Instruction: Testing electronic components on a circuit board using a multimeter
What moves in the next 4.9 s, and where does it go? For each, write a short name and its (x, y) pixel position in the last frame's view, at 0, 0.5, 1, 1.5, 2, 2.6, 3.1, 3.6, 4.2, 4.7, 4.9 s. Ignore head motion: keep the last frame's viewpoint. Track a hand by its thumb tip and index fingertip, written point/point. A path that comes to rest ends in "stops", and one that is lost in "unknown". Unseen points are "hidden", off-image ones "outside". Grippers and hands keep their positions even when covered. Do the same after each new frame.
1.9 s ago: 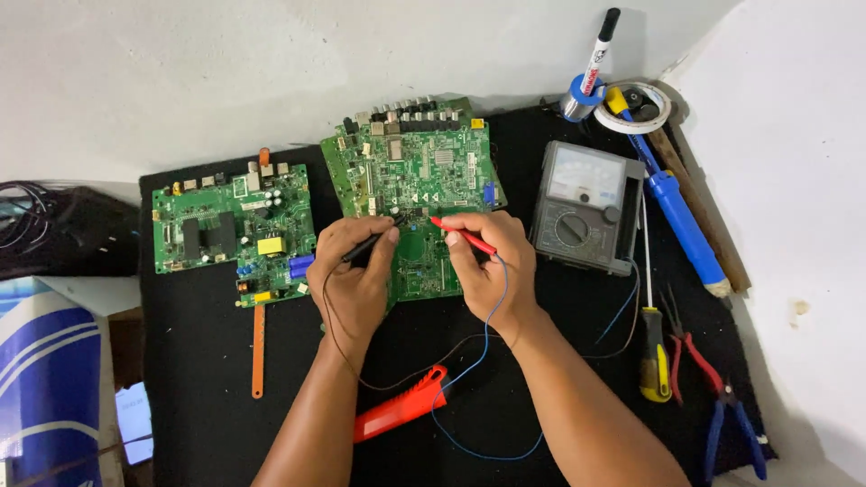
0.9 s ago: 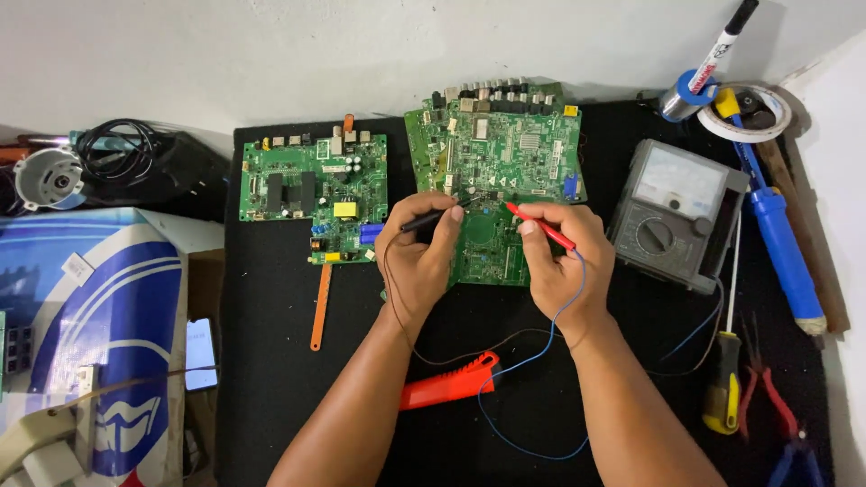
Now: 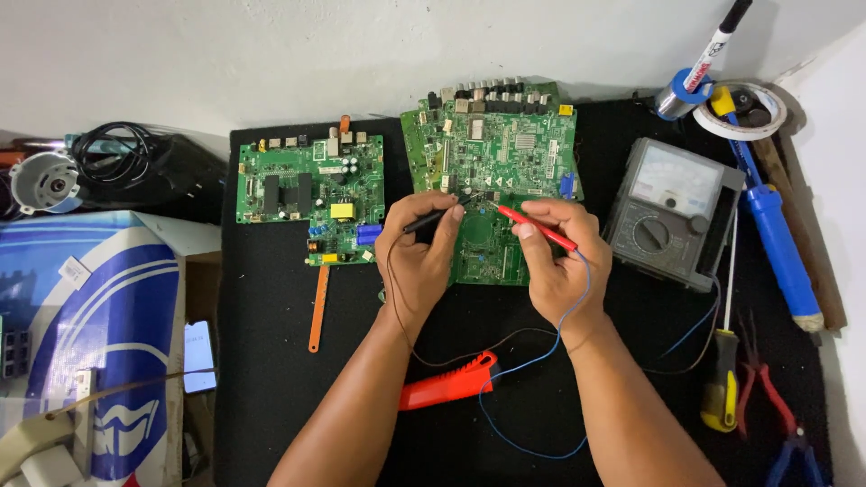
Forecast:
left hand: (452, 207)/(448, 201) (451, 207)/(445, 201) (452, 205)/(444, 202) (454, 207)/(450, 204) (448, 241)/(440, 249) (443, 202)/(438, 200) (445, 204)/(438, 196) (456, 204)/(448, 199) (448, 201)/(442, 200) stops
right hand: (524, 222)/(524, 210) (513, 222)/(508, 216) (512, 223)/(508, 216) (518, 223)/(512, 217) (512, 256)/(517, 260) (515, 220)/(513, 211) (509, 212)/(513, 207) (522, 210)/(518, 200) stops

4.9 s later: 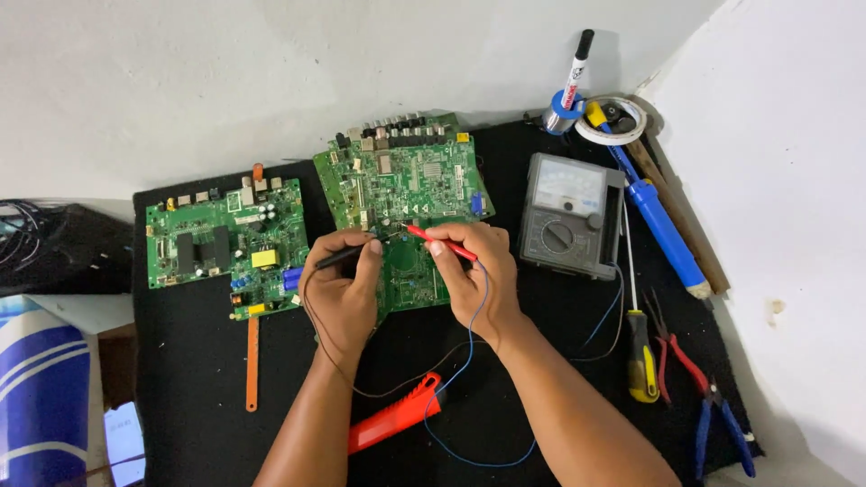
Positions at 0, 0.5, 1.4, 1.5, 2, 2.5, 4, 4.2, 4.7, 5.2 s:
black multimeter probe: (341, 256) (342, 257) (322, 258) (322, 258) (333, 261) (340, 260) (336, 260) (338, 258) (345, 260) (346, 260)
left hand: (371, 239)/(364, 241) (372, 240)/(362, 242) (347, 240)/(342, 245) (348, 240)/(343, 245) (356, 243)/(351, 247) (362, 244)/(354, 248) (355, 242)/(351, 246) (358, 240)/(353, 244) (364, 240)/(359, 243) (365, 240)/(360, 241)
right hand: (436, 240)/(428, 233) (438, 242)/(432, 235) (435, 246)/(435, 239) (435, 248)/(435, 243) (421, 252)/(416, 247) stops

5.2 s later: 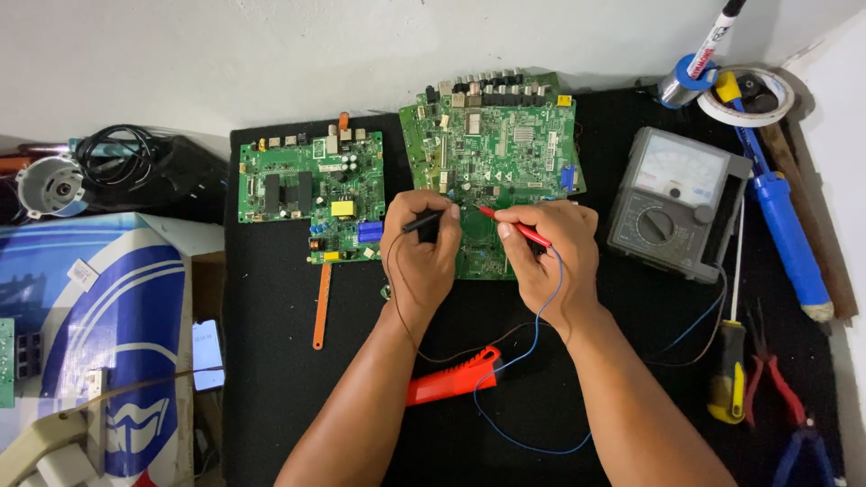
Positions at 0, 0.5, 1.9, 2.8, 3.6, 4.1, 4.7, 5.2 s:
black multimeter probe: (424, 221) (426, 221) (402, 220) (408, 218) stops
red multimeter probe: (514, 226) (514, 227) (515, 231) (513, 230) (512, 230) (512, 230) (512, 229) (545, 219)
left hand: (446, 202)/(440, 203) (450, 203)/(444, 204) (425, 206)/(418, 207) (430, 205)/(424, 208) stops
right hand: (502, 226)/(501, 217) (501, 224)/(499, 214) (503, 230)/(500, 222) (501, 230)/(500, 222) (501, 227)/(497, 219) (498, 230)/(497, 220) (499, 228)/(495, 220) (532, 214)/(531, 207)

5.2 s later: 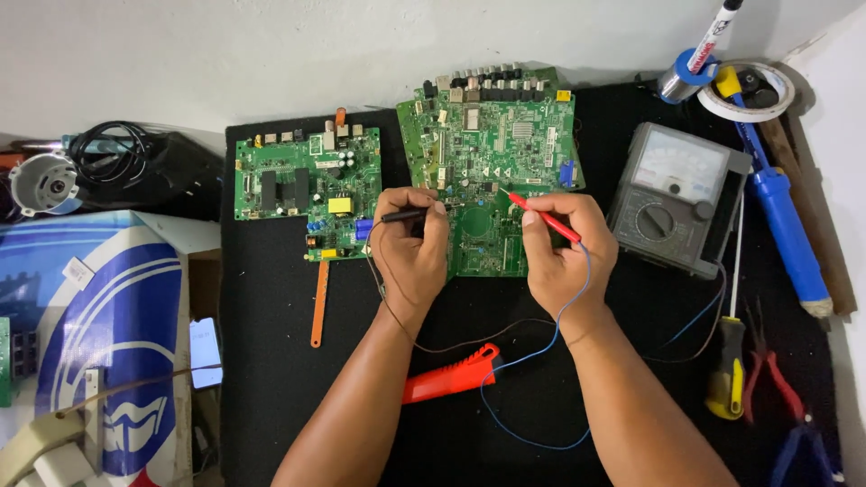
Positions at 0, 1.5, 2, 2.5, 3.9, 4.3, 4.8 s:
red multimeter probe: (544, 216) (536, 218) (535, 216) (536, 216) (501, 226) (497, 226) (504, 217)
right hand: (531, 211)/(531, 204) (525, 211)/(525, 205) (524, 209)/(524, 203) (526, 207)/(524, 202) (495, 230)/(489, 215) (488, 230)/(482, 218) (497, 225)/(495, 206)

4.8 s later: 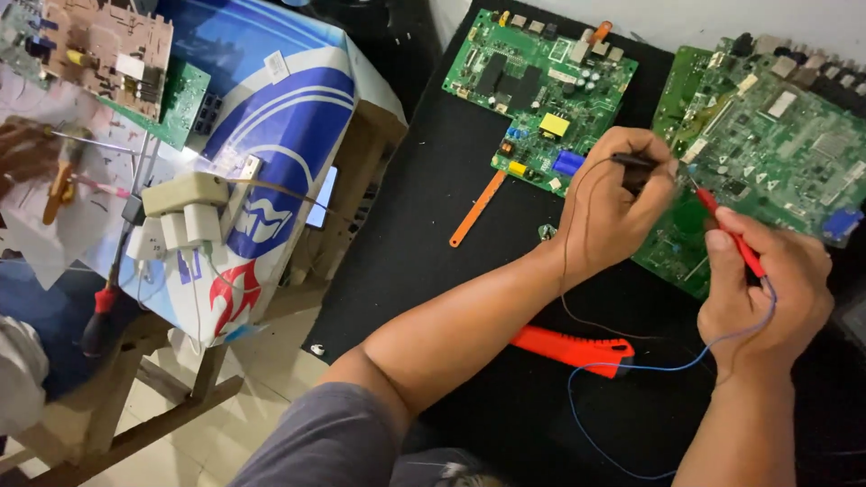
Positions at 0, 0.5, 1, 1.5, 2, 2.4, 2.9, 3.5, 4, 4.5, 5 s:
black multimeter probe: (639, 162) (636, 162) (622, 162) (625, 162) (628, 163) (621, 163) (623, 169) (635, 169) stops
red multimeter probe: (731, 231) (730, 232) (736, 244) (827, 270) (840, 262) (834, 265) (800, 269) (801, 262) (783, 249) (776, 241) (767, 239)
large green circuit board with blue port: (765, 183) (765, 183) (765, 183) (765, 183) (772, 195) (766, 204) (736, 217) (741, 225) stops
left hand: (665, 171)/(665, 160) (667, 168)/(664, 163) (664, 162)/(656, 159) (666, 160)/(653, 160) (672, 161)/(658, 166) (664, 160)/(650, 163) (662, 162)/(647, 162) (677, 160)/(662, 165) (683, 170)/(668, 171) stops
right hand: (715, 236)/(727, 216) (721, 232)/(724, 217) (721, 238)/(725, 224) (805, 249)/(826, 254) (831, 234)/(839, 237) (820, 240)/(830, 243) (794, 249)/(797, 250) (792, 248)/(792, 242) (770, 244)/(778, 231) (761, 241)/(768, 218) (750, 239)/(758, 218)

